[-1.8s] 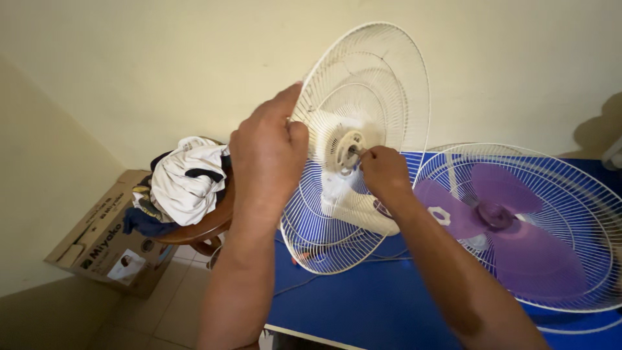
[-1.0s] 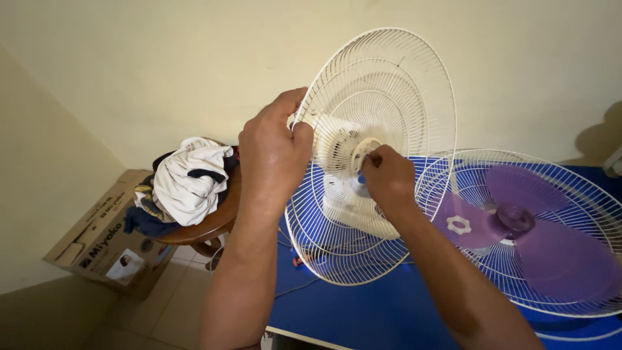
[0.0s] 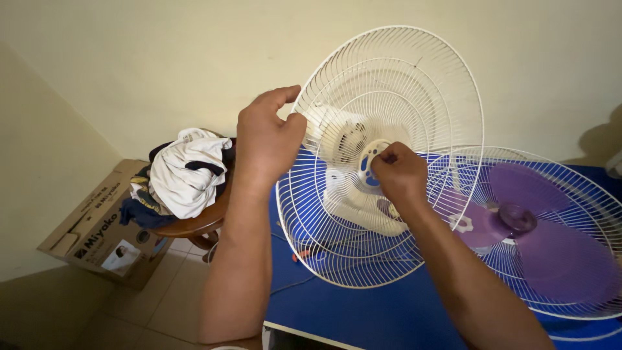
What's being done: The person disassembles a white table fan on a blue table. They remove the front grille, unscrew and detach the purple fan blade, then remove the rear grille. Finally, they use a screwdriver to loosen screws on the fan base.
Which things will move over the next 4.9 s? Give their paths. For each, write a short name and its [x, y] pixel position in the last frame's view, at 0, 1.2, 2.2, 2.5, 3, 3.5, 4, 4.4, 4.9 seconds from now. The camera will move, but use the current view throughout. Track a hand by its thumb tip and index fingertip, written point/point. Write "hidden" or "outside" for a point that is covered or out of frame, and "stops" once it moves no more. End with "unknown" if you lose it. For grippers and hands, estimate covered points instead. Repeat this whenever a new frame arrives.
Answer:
white wire rear fan grille: [378, 162] [408, 186] [498, 198] [505, 209] [513, 217] [515, 221] [514, 229] stops
left hand: [294, 116]/[296, 89] [323, 104]/[334, 106] [345, 136]/[346, 119] [345, 136]/[346, 119] [348, 136]/[348, 117] [349, 137]/[345, 114] [351, 143]/[345, 119] [347, 140]/[341, 119] [337, 200]/[327, 179]
right hand: [375, 161]/[381, 159] [409, 179]/[416, 171] [497, 195]/[506, 188] [500, 205]/[508, 199] [508, 215]/[518, 210] [509, 218]/[522, 214] [478, 200]/[491, 190] [335, 199]/[352, 177] [333, 193]/[339, 180]

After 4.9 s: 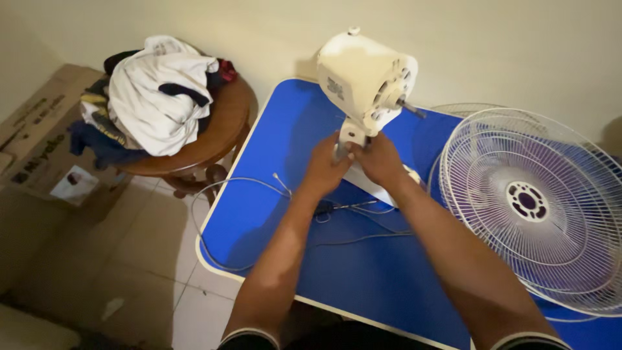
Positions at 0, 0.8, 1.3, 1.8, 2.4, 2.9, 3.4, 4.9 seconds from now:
white fan body with motor and base: [353, 141] [343, 152] [339, 155] [336, 158] [331, 157] [330, 156] [330, 159] [330, 142]
black and red screwdriver: [330, 207] [330, 207] [330, 207] [330, 207] [330, 207] [330, 207] [330, 207] [308, 244]
left hand: [350, 153]/[340, 126] [349, 170]/[337, 156] [347, 168]/[336, 166] [344, 167]/[337, 166] [341, 165]/[338, 166] [342, 165]/[340, 167] [334, 163]/[332, 167] [285, 250]/[284, 238]
right hand: [347, 144]/[354, 129] [341, 160]/[344, 161] [344, 166]/[349, 162] [367, 205]/[372, 190] [366, 211]/[372, 191] [369, 213]/[371, 190] [395, 215]/[403, 193] [414, 201]/[421, 192]

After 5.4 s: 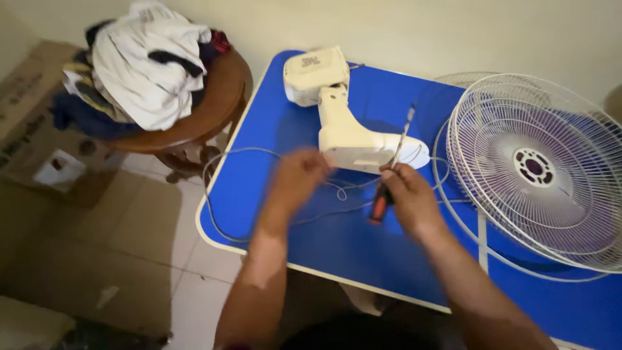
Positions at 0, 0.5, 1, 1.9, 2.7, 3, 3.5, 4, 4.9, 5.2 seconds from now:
white fan body with motor and base: [336, 114] [355, 102] [354, 106] [351, 108] [354, 107] [355, 108] [353, 108] [351, 107] [343, 103] [340, 107]
black and red screwdriver: [389, 177] [393, 200] [385, 206] [390, 210] [385, 209] [387, 211] [384, 212] [384, 209] [375, 202] [370, 201]
left hand: [333, 159]/[331, 163] [352, 123]/[339, 105] [353, 128]/[340, 110] [356, 128]/[334, 113] [358, 128]/[363, 132] [358, 128]/[363, 134] [357, 129]/[362, 134] [357, 128]/[362, 134] [347, 125]/[355, 134] [346, 125]/[355, 134]
right hand: [385, 171]/[375, 171] [392, 205]/[379, 195] [383, 210]/[373, 205] [395, 211]/[384, 209] [390, 214]/[381, 209] [389, 216]/[384, 213] [389, 215]/[385, 221] [394, 214]/[388, 220] [381, 208]/[377, 208] [380, 204]/[373, 210]

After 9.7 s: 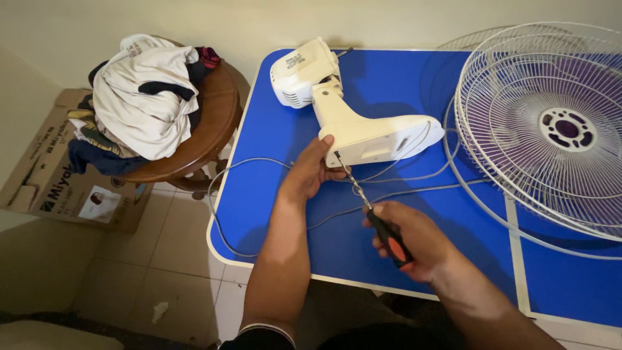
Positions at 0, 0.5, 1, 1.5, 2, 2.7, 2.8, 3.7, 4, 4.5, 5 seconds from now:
right hand: [378, 209]/[365, 214] [373, 213]/[368, 211] [370, 217]/[367, 211] [371, 219]/[368, 208] [377, 217]/[367, 209] [373, 217]/[364, 213] [369, 218]/[366, 212] [378, 211]/[362, 211] [368, 217]/[361, 212] [367, 219]/[360, 211] [377, 214]/[363, 208]

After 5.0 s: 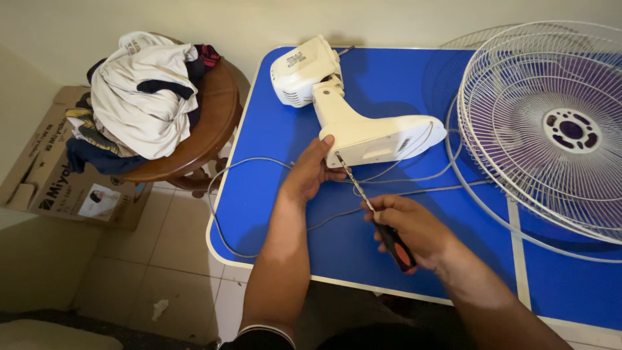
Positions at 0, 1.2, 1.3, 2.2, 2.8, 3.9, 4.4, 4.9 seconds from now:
black and red screwdriver: [377, 216] [399, 193] [401, 193] [407, 196] stops
small metal screw: [337, 154] [339, 153] [339, 153] [340, 153] [341, 152] [342, 153] [365, 193] [369, 197]
right hand: [377, 215]/[364, 209] [399, 200]/[400, 192] [396, 202]/[402, 193] [339, 153]/[343, 154] [340, 155]/[347, 153] [342, 156]/[350, 154] [367, 196]/[372, 196] [373, 199]/[378, 201]

